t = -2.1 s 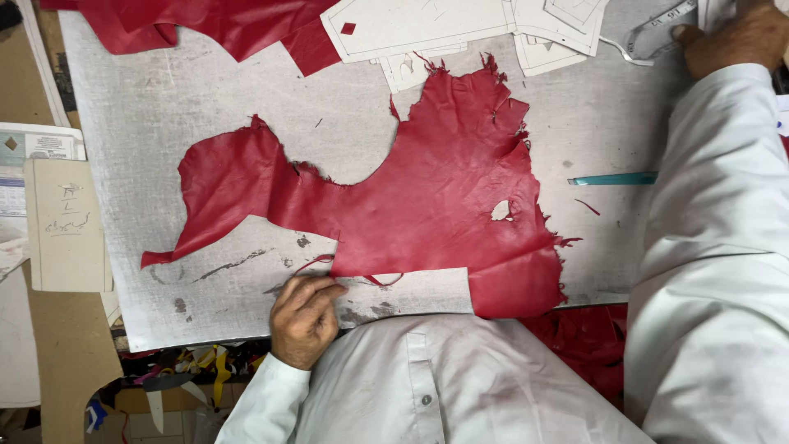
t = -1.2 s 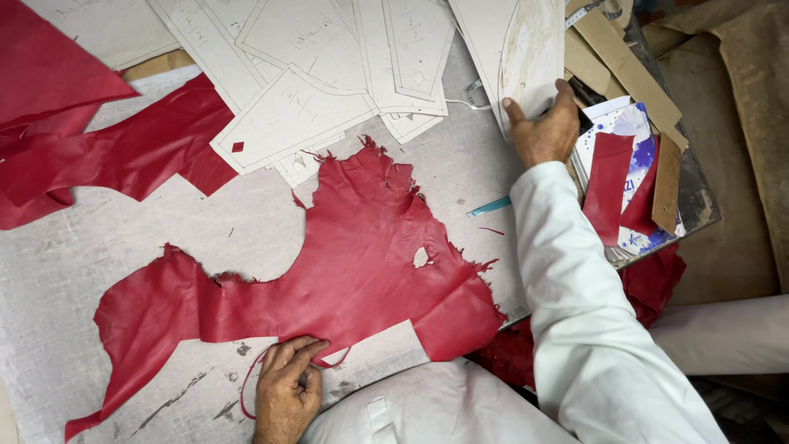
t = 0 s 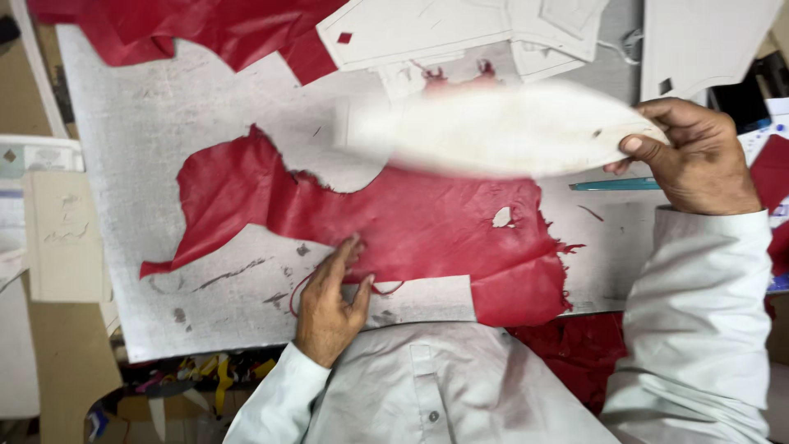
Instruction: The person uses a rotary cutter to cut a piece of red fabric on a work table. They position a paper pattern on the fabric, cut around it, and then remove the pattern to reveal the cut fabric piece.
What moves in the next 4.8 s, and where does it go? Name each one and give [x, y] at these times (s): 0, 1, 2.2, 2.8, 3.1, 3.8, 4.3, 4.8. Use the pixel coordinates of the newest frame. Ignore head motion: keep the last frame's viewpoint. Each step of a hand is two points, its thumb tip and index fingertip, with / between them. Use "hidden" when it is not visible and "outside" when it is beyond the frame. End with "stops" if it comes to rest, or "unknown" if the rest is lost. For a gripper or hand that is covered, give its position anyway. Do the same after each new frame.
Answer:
large ragged red leather piece: [419, 222] [443, 244] [464, 234] [464, 234] [467, 234] [467, 225] stops
leaf-shaped white paper pattern: [499, 130] [431, 176] [423, 183] [419, 187] stops
left hand: [368, 281]/[353, 237] [317, 302]/[310, 276] [220, 307]/[193, 278] [363, 282]/[357, 259] [366, 281]/[360, 258] [351, 288]/[348, 265] [350, 284]/[307, 255] [347, 281]/[299, 255]
right hand: [626, 128]/[620, 115] [471, 117]/[463, 110] [464, 130]/[463, 105] [495, 95]/[512, 86] [512, 86]/[516, 79] [486, 134]/[483, 118] [500, 140]/[495, 117] [490, 146]/[491, 116]

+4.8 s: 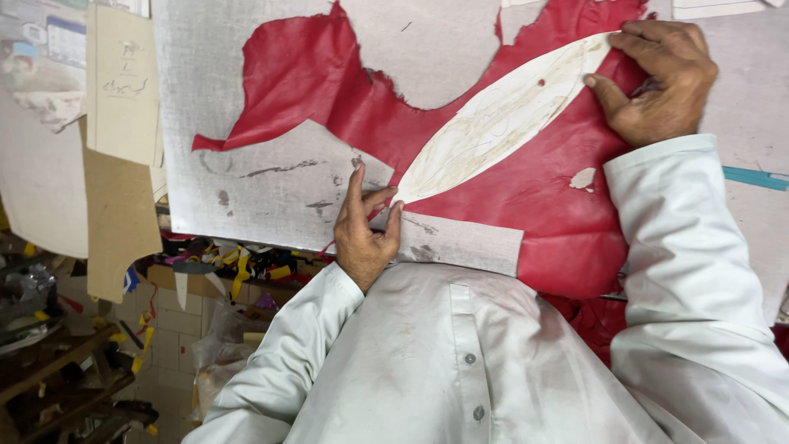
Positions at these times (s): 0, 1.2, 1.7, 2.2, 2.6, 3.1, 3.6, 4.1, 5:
leaf-shaped white paper pattern: [503, 118] [502, 115] [507, 109] [509, 109] [508, 113] [508, 112] [507, 114] [522, 106] [466, 160]
teal cutting knife: [755, 178] [755, 178] [755, 178] [755, 178] [755, 178] [755, 178] [702, 184] [641, 143] [511, 57]
left hand: [398, 205]/[358, 165] [500, 257]/[485, 143] [497, 262]/[498, 144] [497, 263]/[517, 140] [496, 262]/[529, 141] [497, 261]/[527, 139] [491, 249]/[495, 150] [526, 272]/[491, 183] [540, 266]/[521, 160]
right hand: [600, 90]/[619, 50] [590, 76]/[624, 32] outside outside outside outside [716, 185]/[714, 177] [456, 179]/[420, 177] [480, 140]/[449, 124]

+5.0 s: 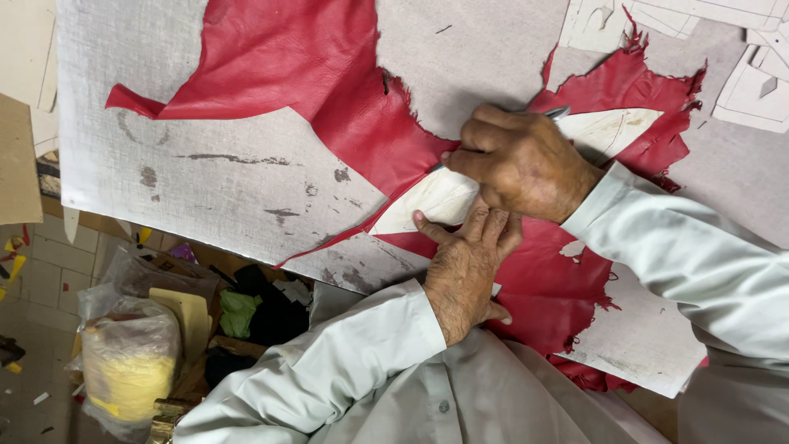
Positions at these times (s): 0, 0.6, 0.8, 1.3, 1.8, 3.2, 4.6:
leaf-shaped white paper pattern: [456, 191] [482, 173] [502, 168] [554, 145] [481, 185] [438, 210] [484, 182]
teal cutting knife: [552, 115] [679, 131] [717, 136] outside [687, 161] [506, 239] [586, 304]
left hand: [506, 323]/[514, 209] [511, 323]/[529, 198] [514, 322]/[530, 196] [518, 198]/[544, 165] [494, 171]/[626, 112] [459, 178]/[528, 168] [590, 151]/[651, 131]
right hand: [483, 184]/[455, 158] [601, 126]/[574, 113] [643, 123]/[621, 109] [747, 145]/[744, 136] [631, 140]/[663, 128] [488, 227]/[510, 223] [525, 269]/[557, 261]

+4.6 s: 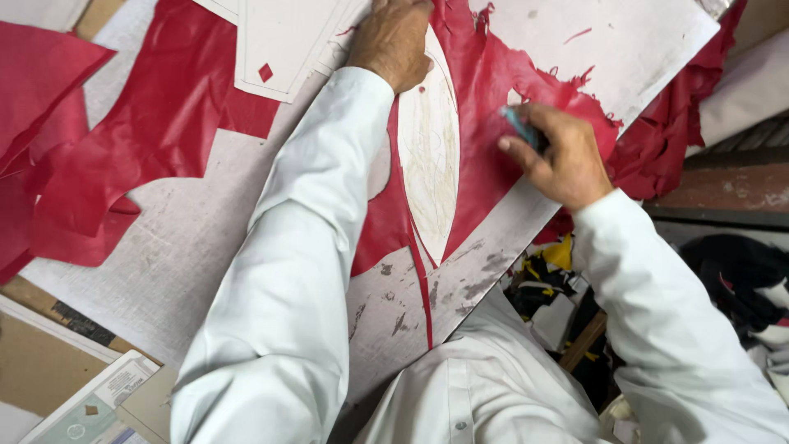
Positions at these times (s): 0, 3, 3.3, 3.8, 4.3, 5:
large ragged red leather piece: [487, 136] [536, 108] [519, 120] [513, 160] [577, 141] [492, 124]
teal cutting knife: [523, 127] outside [594, 100] [600, 103] [679, 25] [582, 53]
left hand: [432, 64]/[430, 14] [470, 96]/[464, 91] [451, 119]/[428, 122] [493, 186]/[444, 145] [523, 220]/[445, 181] [608, 146]/[526, 69]
right hand: [507, 146]/[510, 117] outside [574, 125]/[584, 107] [569, 119]/[569, 120] [646, 23]/[671, 25] [553, 78]/[555, 58]

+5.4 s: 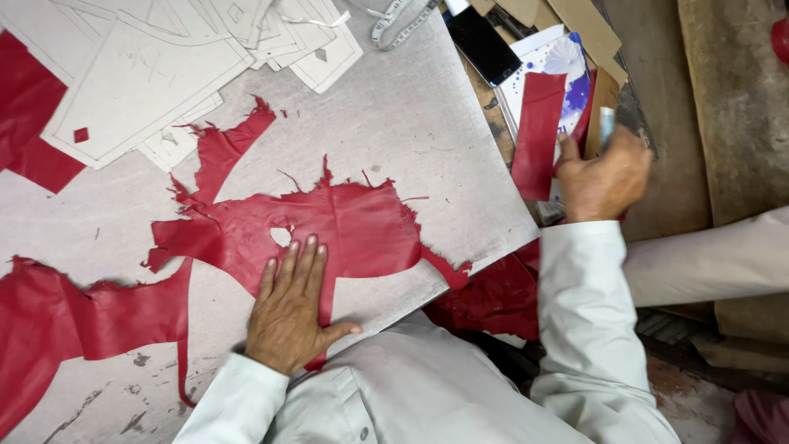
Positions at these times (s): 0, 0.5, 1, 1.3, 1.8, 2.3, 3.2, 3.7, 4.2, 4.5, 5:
large ragged red leather piece: [308, 228] [252, 230] stops
teal cutting knife: [607, 126] [650, 141] [379, 255] [380, 227] [385, 240] [384, 173] [426, 151] [375, 204] [429, 287] [301, 312] [320, 356]
rectangular brown cardboard template: [603, 101] [611, 103] [321, 280] [314, 252] [316, 261] [310, 263] [315, 258] [360, 232] [341, 247] [313, 261] [316, 262]
left hand: [364, 330]/[319, 246] [320, 317]/[277, 269] [302, 315]/[261, 278] [297, 305]/[264, 275] [291, 312]/[266, 283] [307, 317]/[309, 285] [298, 317]/[304, 288] [346, 242]/[359, 204] [325, 241]/[347, 224] [275, 258]/[324, 229] [302, 246]/[314, 243]
right hand: [569, 143]/[611, 135] [607, 139]/[630, 137] [392, 273]/[352, 245] [373, 238]/[356, 218] [376, 242]/[373, 227] [397, 186]/[381, 171] [444, 147]/[433, 148] [373, 207]/[366, 188] [434, 293]/[426, 277] [307, 322]/[297, 297] [317, 352]/[300, 330]

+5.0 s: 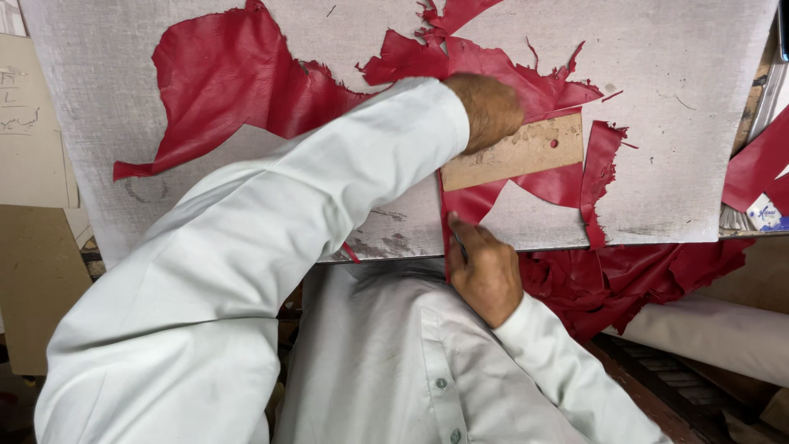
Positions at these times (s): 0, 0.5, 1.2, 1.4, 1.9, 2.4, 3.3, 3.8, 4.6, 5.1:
large ragged red leather piece: [247, 86] [247, 86] [247, 86] [247, 86] [377, 74] [330, 93] [330, 93] [330, 93] [407, 121] hidden
teal cutting knife: [459, 244] [452, 191] [598, 200] [588, 220] [471, 30] [585, 159] outside [496, 97] [443, 122] [590, 300]
rectangular brown cardboard template: [515, 152] [544, 144] [581, 145] [593, 153] [296, 82] [295, 84] [787, 207] [759, 162] stops
rectangular red leather strip: hidden hidden hidden [587, 123] outside [500, 82] [739, 180] [742, 120] stops
frayed red leather offcut: hidden hidden hidden hidden [450, 80] [585, 135] hidden hidden hidden hidden
narrow frayed red leather scrap: [599, 175] [599, 175] [599, 175] [594, 162] [613, 176] [638, 193] stops
left hand: [479, 134]/[486, 137] [469, 147]/[494, 134] [487, 173]/[490, 118] [502, 181]/[510, 152] [304, 104]/[266, 62] [308, 117]/[254, 73] [575, 224]/[608, 176] [414, 219]/[424, 201] [393, 182]/[386, 174] [539, 240]/[564, 188]
right hand: [456, 239]/[451, 211] [466, 203]/[446, 193] [574, 218]/[593, 178] [583, 209]/[581, 200] [439, 112]/outside [569, 156]/[586, 144] [771, 198]/outside [505, 112]/[497, 79] [446, 140]/[449, 122] [589, 316]/[594, 305]

